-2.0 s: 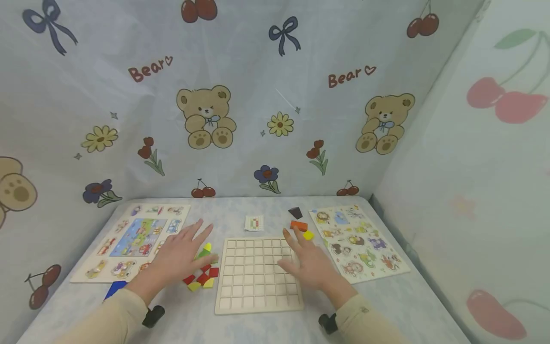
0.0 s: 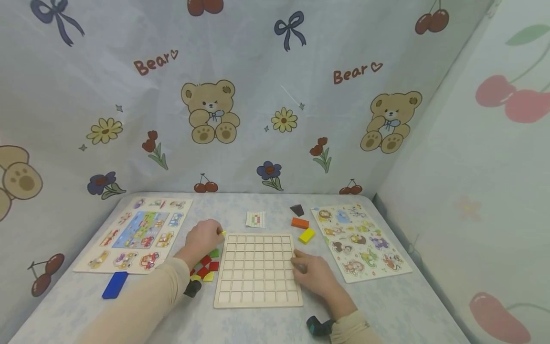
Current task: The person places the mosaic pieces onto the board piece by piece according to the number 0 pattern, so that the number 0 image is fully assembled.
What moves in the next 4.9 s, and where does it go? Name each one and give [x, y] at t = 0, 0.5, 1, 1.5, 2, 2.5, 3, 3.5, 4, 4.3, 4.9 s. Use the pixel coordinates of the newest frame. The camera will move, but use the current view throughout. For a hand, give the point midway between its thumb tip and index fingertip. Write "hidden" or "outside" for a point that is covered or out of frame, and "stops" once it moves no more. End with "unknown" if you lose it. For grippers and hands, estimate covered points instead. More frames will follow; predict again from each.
yellow quarter-circle mosaic piece: [223, 234] [239, 243] [247, 246] stops
red square mosaic piece: [205, 260] [205, 260] [205, 260] [205, 260] [205, 260] [205, 260] [205, 260] [205, 260] [206, 258] [210, 256] [244, 252]
left hand: [223, 239] [240, 242] [249, 245] [253, 245] [253, 247] [221, 229] [208, 258] [210, 262] [210, 261] [215, 258] [249, 251]

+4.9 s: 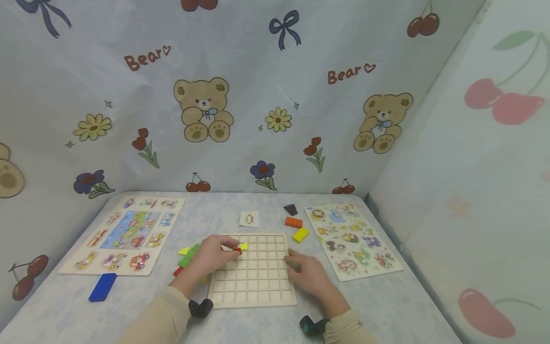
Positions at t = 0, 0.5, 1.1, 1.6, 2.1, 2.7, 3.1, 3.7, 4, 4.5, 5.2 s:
red square mosaic piece: [237, 251] [252, 246] stops
yellow quarter-circle mosaic piece: [184, 251] [184, 251] [184, 251] [184, 251] [184, 251] [184, 251] [191, 245] [252, 246] [260, 247] stops
left hand: [243, 250] [259, 247] [259, 248] [216, 234] [183, 251] [188, 253] [196, 248] [257, 246] [265, 247] stops

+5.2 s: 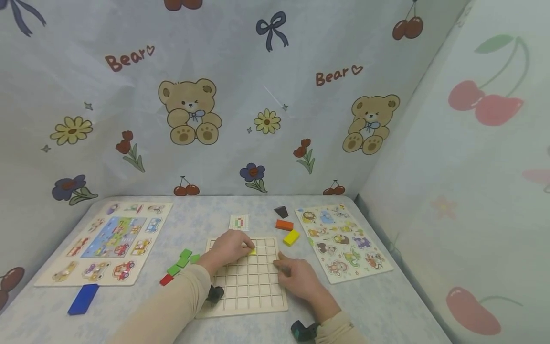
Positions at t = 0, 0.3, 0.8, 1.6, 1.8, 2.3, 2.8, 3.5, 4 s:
green square mosaic piece: [195, 259] [195, 259] [195, 259] [195, 259] [195, 259] [195, 259] [195, 258] [208, 256] [230, 267]
left hand: [257, 251] [257, 251] [257, 252] [207, 234] [189, 247] [197, 260] [197, 261] [212, 258] [234, 270]

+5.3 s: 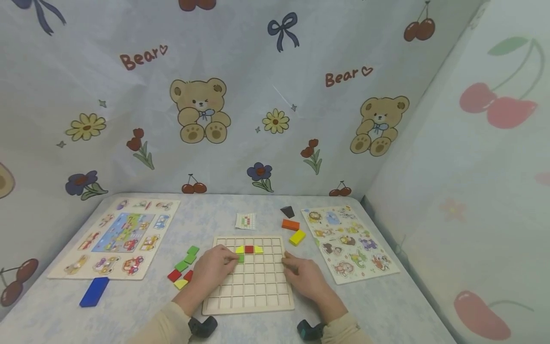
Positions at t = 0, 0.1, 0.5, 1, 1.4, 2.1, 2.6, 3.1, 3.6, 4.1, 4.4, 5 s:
green square mosaic piece: [192, 250] [192, 250] [193, 250] [193, 249] [196, 249] [236, 269] stops
green square mosaic piece: [190, 258] [190, 258] [190, 258] [190, 258] [190, 258] [190, 258] [190, 258] [190, 258] [190, 258] [189, 257] [204, 257] [235, 277]
left hand: [242, 262] [242, 261] [212, 243] [192, 254] [195, 252] [240, 273] [243, 275] [241, 273] [196, 250] [190, 261] [206, 260] [237, 282]

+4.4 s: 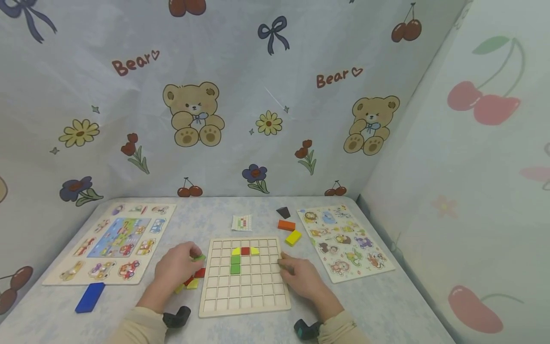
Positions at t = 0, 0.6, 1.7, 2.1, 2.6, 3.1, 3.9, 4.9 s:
green square mosaic piece: [199, 259] [231, 278] stops
yellow quarter-circle mosaic piece: [193, 284] [193, 284] [193, 284] [193, 284] [195, 282] [197, 282] [227, 289] [235, 291]
left hand: [202, 262] [233, 283] [224, 262] [198, 276] [197, 287] [200, 287] [232, 293] [238, 301]

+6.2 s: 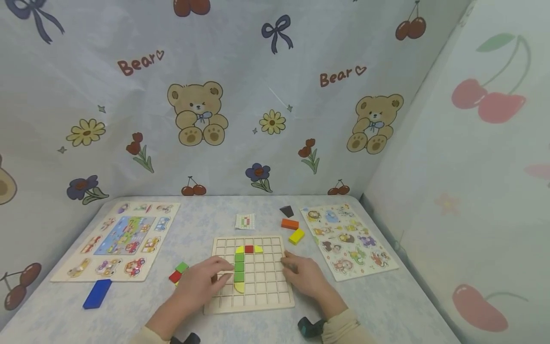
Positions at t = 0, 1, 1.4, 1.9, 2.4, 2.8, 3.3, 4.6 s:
green square mosaic piece: [182, 268] [183, 266] [192, 261] [250, 290] stops
red square mosaic piece: [205, 270] [205, 270] [205, 270] [205, 270] [205, 270] [205, 270] [205, 270] [250, 262]
left hand: [235, 275] [185, 270] [197, 268] [252, 295] [253, 293] [250, 284] [206, 267] [255, 267]

